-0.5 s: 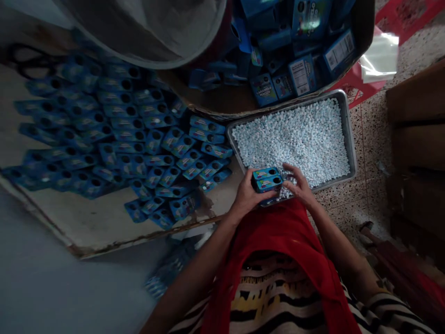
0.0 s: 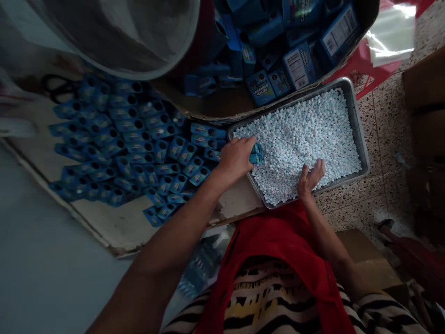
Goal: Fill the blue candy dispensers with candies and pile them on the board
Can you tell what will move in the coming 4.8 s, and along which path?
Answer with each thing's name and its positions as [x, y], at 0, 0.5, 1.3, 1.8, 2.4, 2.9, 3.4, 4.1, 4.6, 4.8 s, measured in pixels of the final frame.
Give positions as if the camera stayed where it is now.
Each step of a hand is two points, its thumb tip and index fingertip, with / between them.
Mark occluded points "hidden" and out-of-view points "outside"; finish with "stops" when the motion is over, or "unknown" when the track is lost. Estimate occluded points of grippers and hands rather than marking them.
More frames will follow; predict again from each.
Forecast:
blue candy dispenser: [256, 149] [280, 148] [272, 151] [273, 153] [264, 147] [272, 144] [273, 146] [269, 154] stops
blue candy dispenser: [256, 159] [279, 158] [274, 162] [275, 164] [269, 158] [266, 158] [275, 158] [273, 166] stops
left hand: [249, 163]/[256, 147] [276, 162]/[283, 145] [277, 164]/[276, 146] [278, 167]/[271, 146] [272, 165]/[261, 143] [270, 156]/[270, 138] [282, 158]/[275, 137] [280, 173]/[266, 150] [271, 172]/[266, 151] [271, 172]/[270, 152]
right hand: [305, 166]/[317, 158] [306, 145]/[299, 141] [313, 145]/[295, 137] [314, 143]/[292, 141] [319, 146]/[313, 142] [281, 126]/[279, 131] [305, 148]/[296, 142] [295, 138]/[301, 134] [307, 148]/[299, 156] [301, 150]/[292, 161]

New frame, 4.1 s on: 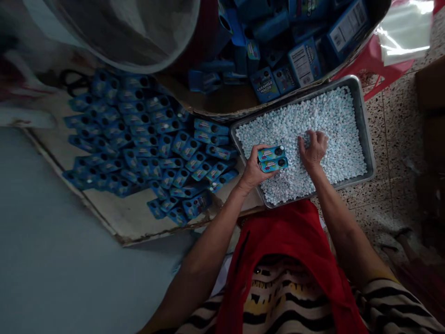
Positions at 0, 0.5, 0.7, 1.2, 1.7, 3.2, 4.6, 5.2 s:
blue candy dispenser: [270, 153] [270, 155] [272, 156] [272, 156] [272, 155] [288, 147] [223, 208] [198, 191]
blue candy dispenser: [274, 165] [274, 167] [273, 168] [272, 168] [275, 167] [281, 170] stops
left hand: [281, 172]/[268, 149] [272, 171]/[267, 150] [272, 171]/[272, 151] [270, 171]/[271, 152] [284, 171]/[269, 148] [293, 152]/[291, 141] [226, 210]/[218, 205] [224, 197]/[207, 194]
right hand: [298, 137]/[304, 133] [308, 148]/[300, 156] [301, 149]/[293, 161] [290, 139]/[277, 148] [291, 173]/[290, 161] [327, 113]/[317, 128] [314, 154]/[311, 143] [293, 169]/[290, 152]

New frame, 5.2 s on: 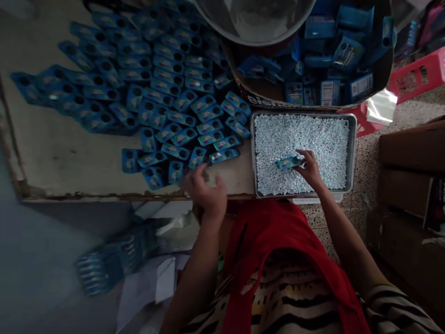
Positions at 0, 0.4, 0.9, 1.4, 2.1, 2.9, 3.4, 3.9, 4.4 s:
blue candy dispenser: [290, 162] [282, 152] [284, 150] [292, 151] [285, 148] [254, 153] [249, 154] [249, 149] [250, 153]
left hand: [225, 171]/[212, 162] [285, 160]/[281, 150] [280, 157]/[281, 147] [288, 157]/[292, 149] [283, 156]/[281, 145] [260, 160]/[253, 149] [257, 161]/[256, 151] [261, 160]/[259, 147] [263, 159]/[261, 149]
right hand: [294, 167]/[296, 153] [295, 169]/[299, 161] [311, 144]/[308, 150] [321, 137]/[312, 150] [314, 159]/[313, 161] [281, 153]/[279, 151] [268, 162]/[257, 152] [266, 152]/[262, 150] [273, 152]/[276, 152]

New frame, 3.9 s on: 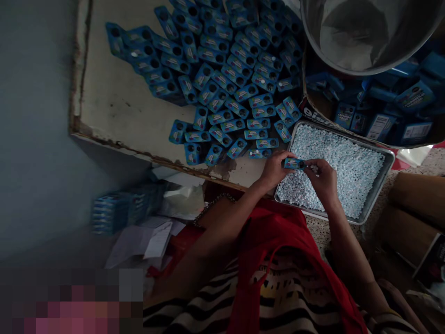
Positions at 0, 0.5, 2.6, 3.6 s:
left hand: [292, 170]/[296, 159] [295, 171]/[299, 163] [310, 123]/[318, 108] [382, 111]/[376, 99]
right hand: [305, 168]/[301, 165] [311, 170]/[311, 170] [307, 161]/[309, 158] [407, 137]/[418, 134]

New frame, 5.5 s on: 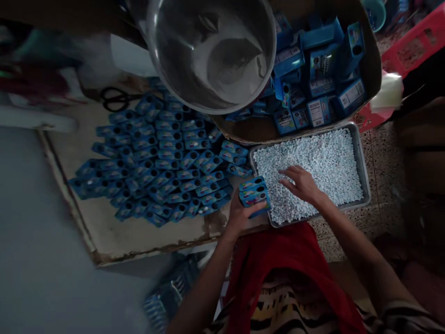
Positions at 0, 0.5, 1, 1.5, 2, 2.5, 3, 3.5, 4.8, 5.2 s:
blue candy dispenser: [252, 186] [259, 179] [282, 176] [305, 173] [296, 178] [291, 180] [294, 177] [291, 174] [290, 169] [294, 172]
blue candy dispenser: [255, 199] [262, 189] [284, 187] [306, 184] [297, 189] [293, 190] [295, 188] [292, 183] [290, 179] [295, 183]
right hand: [278, 183]/[275, 175] [282, 161]/[281, 156] [321, 169]/[318, 160] [328, 165]/[317, 167] [340, 174]/[318, 174] [325, 168]/[303, 173] [332, 174]/[306, 170] [318, 180]/[312, 156] [313, 177]/[310, 161] [326, 181]/[322, 177]

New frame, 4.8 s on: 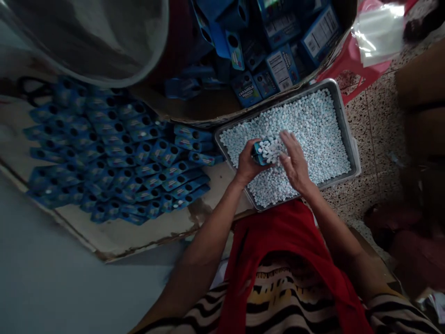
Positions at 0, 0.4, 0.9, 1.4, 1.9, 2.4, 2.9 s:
blue candy dispenser: [262, 148] [267, 151] [249, 157] [259, 154] [258, 150] [245, 156] [241, 152]
blue candy dispenser: [264, 159] [271, 163] [253, 166] [260, 164] [263, 160] [251, 166] [248, 164]
left hand: [278, 164]/[263, 142] [274, 166]/[257, 145] [255, 171]/[245, 158] [269, 169]/[259, 151] [276, 167]/[261, 146] [254, 178]/[245, 150] [248, 157]/[241, 147]
right hand: [282, 153]/[280, 135] [304, 157]/[302, 152] [294, 163]/[298, 153] [274, 154]/[268, 146] [299, 167]/[299, 158] [271, 141]/[277, 130] [299, 140]/[293, 150]

